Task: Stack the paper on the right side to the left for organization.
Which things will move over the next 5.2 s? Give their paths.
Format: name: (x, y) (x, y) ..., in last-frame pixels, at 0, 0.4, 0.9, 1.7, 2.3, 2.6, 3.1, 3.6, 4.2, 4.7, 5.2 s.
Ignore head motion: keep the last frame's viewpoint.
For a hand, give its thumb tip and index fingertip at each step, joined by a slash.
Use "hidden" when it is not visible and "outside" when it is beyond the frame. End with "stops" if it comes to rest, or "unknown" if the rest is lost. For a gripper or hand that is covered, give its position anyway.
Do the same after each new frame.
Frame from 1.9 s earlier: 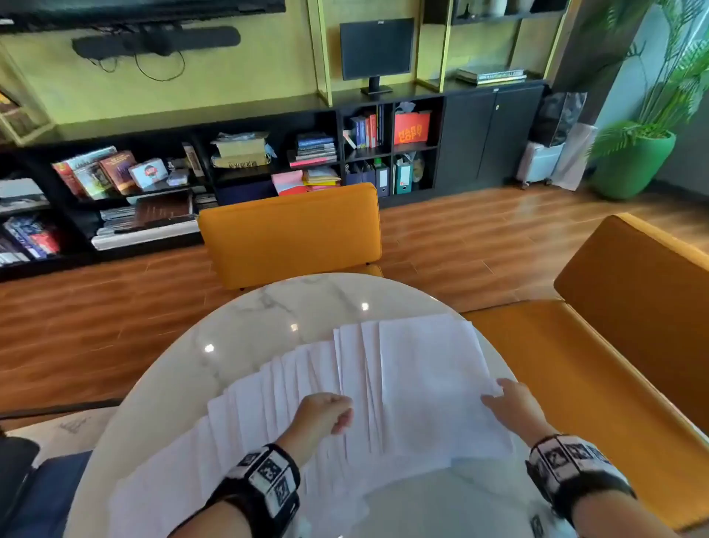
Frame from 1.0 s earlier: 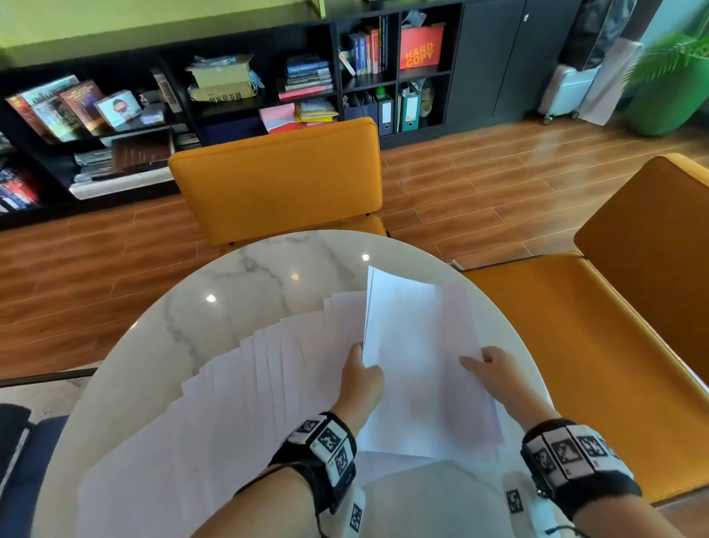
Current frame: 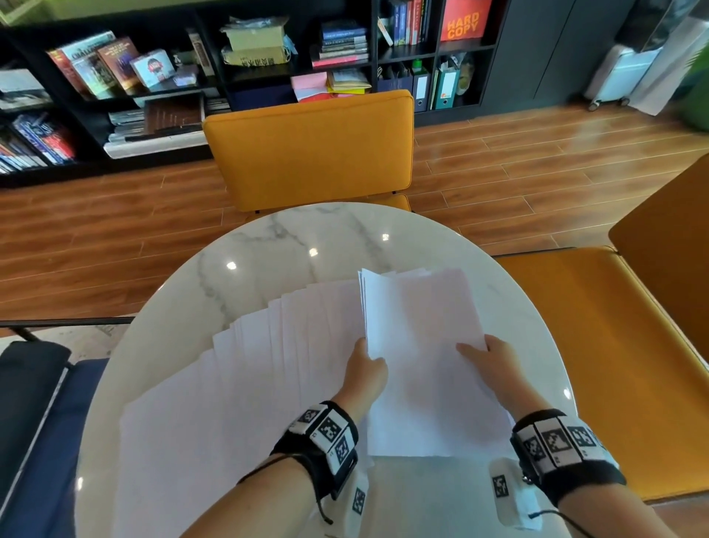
stack of white paper sheets: (427, 364) (417, 378) (388, 370) (398, 382) (382, 386) (372, 372) (361, 372) (364, 380) (347, 399) (330, 412) (332, 395)
left hand: (378, 362)/(377, 342) (322, 369)/(313, 357) (328, 353)/(324, 350) (345, 371)/(337, 348) (284, 385)/(266, 370) (293, 381)/(291, 379) (307, 347)/(306, 354) (310, 384)/(310, 355) (266, 403)/(250, 386) (263, 391)/(252, 378) (270, 391)/(262, 357)
right hand: (459, 346)/(463, 352) (468, 359)/(478, 352) (440, 359)/(461, 337) (438, 359)/(442, 356) (428, 354)/(438, 340) (416, 339)/(423, 326) (395, 352)/(412, 343) (408, 355)/(429, 346) (395, 363)/(404, 354) (379, 380)/(380, 370) (365, 378)/(390, 352)

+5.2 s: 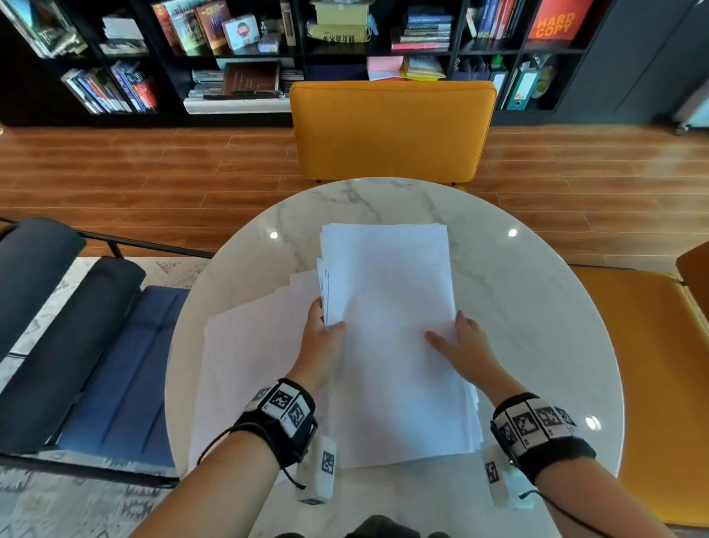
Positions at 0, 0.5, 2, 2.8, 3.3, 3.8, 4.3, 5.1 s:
stack of white paper sheets: (393, 342) (380, 370) (350, 400) (325, 409) (324, 406) (302, 413) (267, 428) (309, 417)
left hand: (343, 325)/(339, 296) (322, 347)/(319, 325) (292, 380)/(299, 366) (276, 364)/(265, 356) (269, 362)/(272, 354) (209, 413)/(202, 405) (200, 385)/(196, 390) (256, 381)/(255, 362)
right hand: (426, 333)/(448, 318) (425, 346)/(428, 331) (393, 370)/(399, 354) (362, 367)/(376, 353) (368, 369)/(376, 352) (351, 377)/(372, 358) (332, 392)/(328, 389) (356, 389)/(365, 388)

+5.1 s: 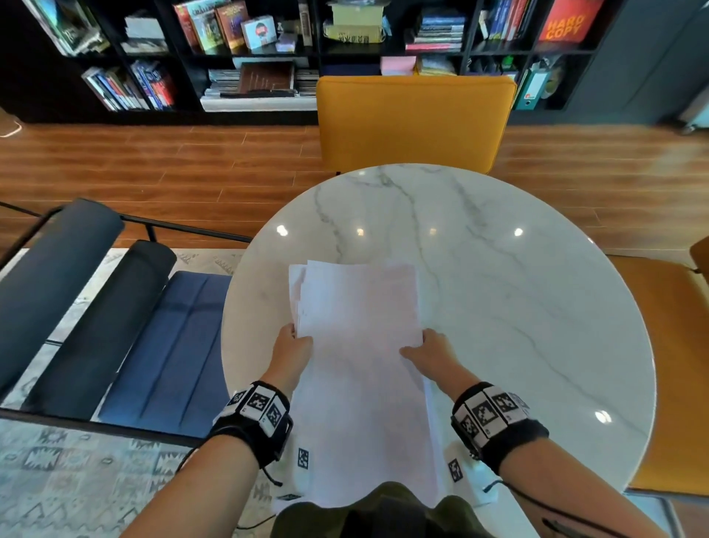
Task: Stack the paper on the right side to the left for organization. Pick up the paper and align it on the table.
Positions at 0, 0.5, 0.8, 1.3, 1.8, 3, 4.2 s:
stack of white paper sheets: (360, 375) (408, 343) (446, 192) (456, 248) (474, 264) (481, 275) (455, 288)
left hand: (310, 342)/(306, 327) (357, 311)/(347, 281) (373, 215)/(348, 183) (396, 242)/(383, 228) (402, 222)/(383, 206) (472, 222)/(463, 215) (376, 273)/(363, 261)
right hand: (404, 349)/(412, 349) (449, 315)/(450, 304) (500, 216)/(508, 183) (509, 246)/(513, 227) (539, 230)/(559, 207) (514, 226)/(508, 219) (517, 288)/(524, 271)

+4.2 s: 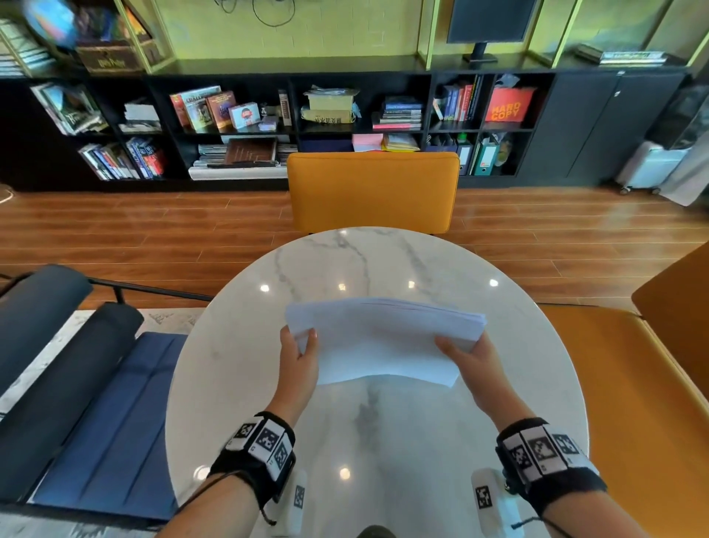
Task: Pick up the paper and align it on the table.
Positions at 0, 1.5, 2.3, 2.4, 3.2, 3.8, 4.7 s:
stack of white paper sheets: (383, 341) (390, 335) (385, 336) (385, 335) (379, 316) (383, 338) (390, 339)
left hand: (310, 329)/(301, 317) (337, 303)/(331, 292) (323, 292)/(308, 283) (323, 298)/(315, 292) (326, 288)/(326, 281) (334, 297)/(299, 271) (319, 335)/(310, 319)
right hand: (438, 339)/(445, 323) (421, 333)/(426, 308) (431, 300)/(450, 276) (422, 309)/(435, 285) (429, 297)/(491, 244) (421, 302)/(420, 295) (441, 344)/(441, 335)

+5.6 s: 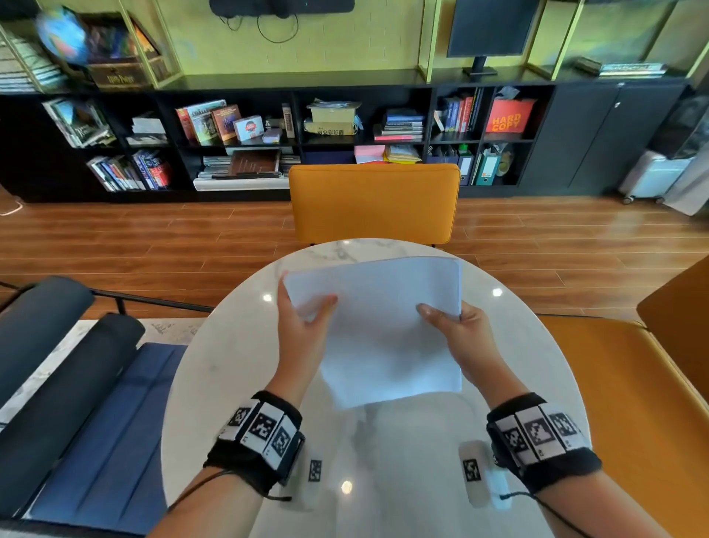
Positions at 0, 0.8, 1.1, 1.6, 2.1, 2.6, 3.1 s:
stack of white paper sheets: (382, 328) (386, 338) (388, 341) (387, 337) (387, 342) (382, 321) (371, 338)
left hand: (336, 295)/(292, 273) (324, 335)/(330, 337) (333, 354)/(338, 345) (332, 374)/(338, 373) (331, 376)/(338, 384) (332, 358)/(336, 356) (316, 367)/(327, 362)
right hand: (422, 308)/(419, 307) (421, 346)/(426, 334) (419, 361)/(420, 353) (419, 372)/(422, 363) (419, 380)/(420, 372) (421, 366)/(417, 358) (422, 373)/(420, 365)

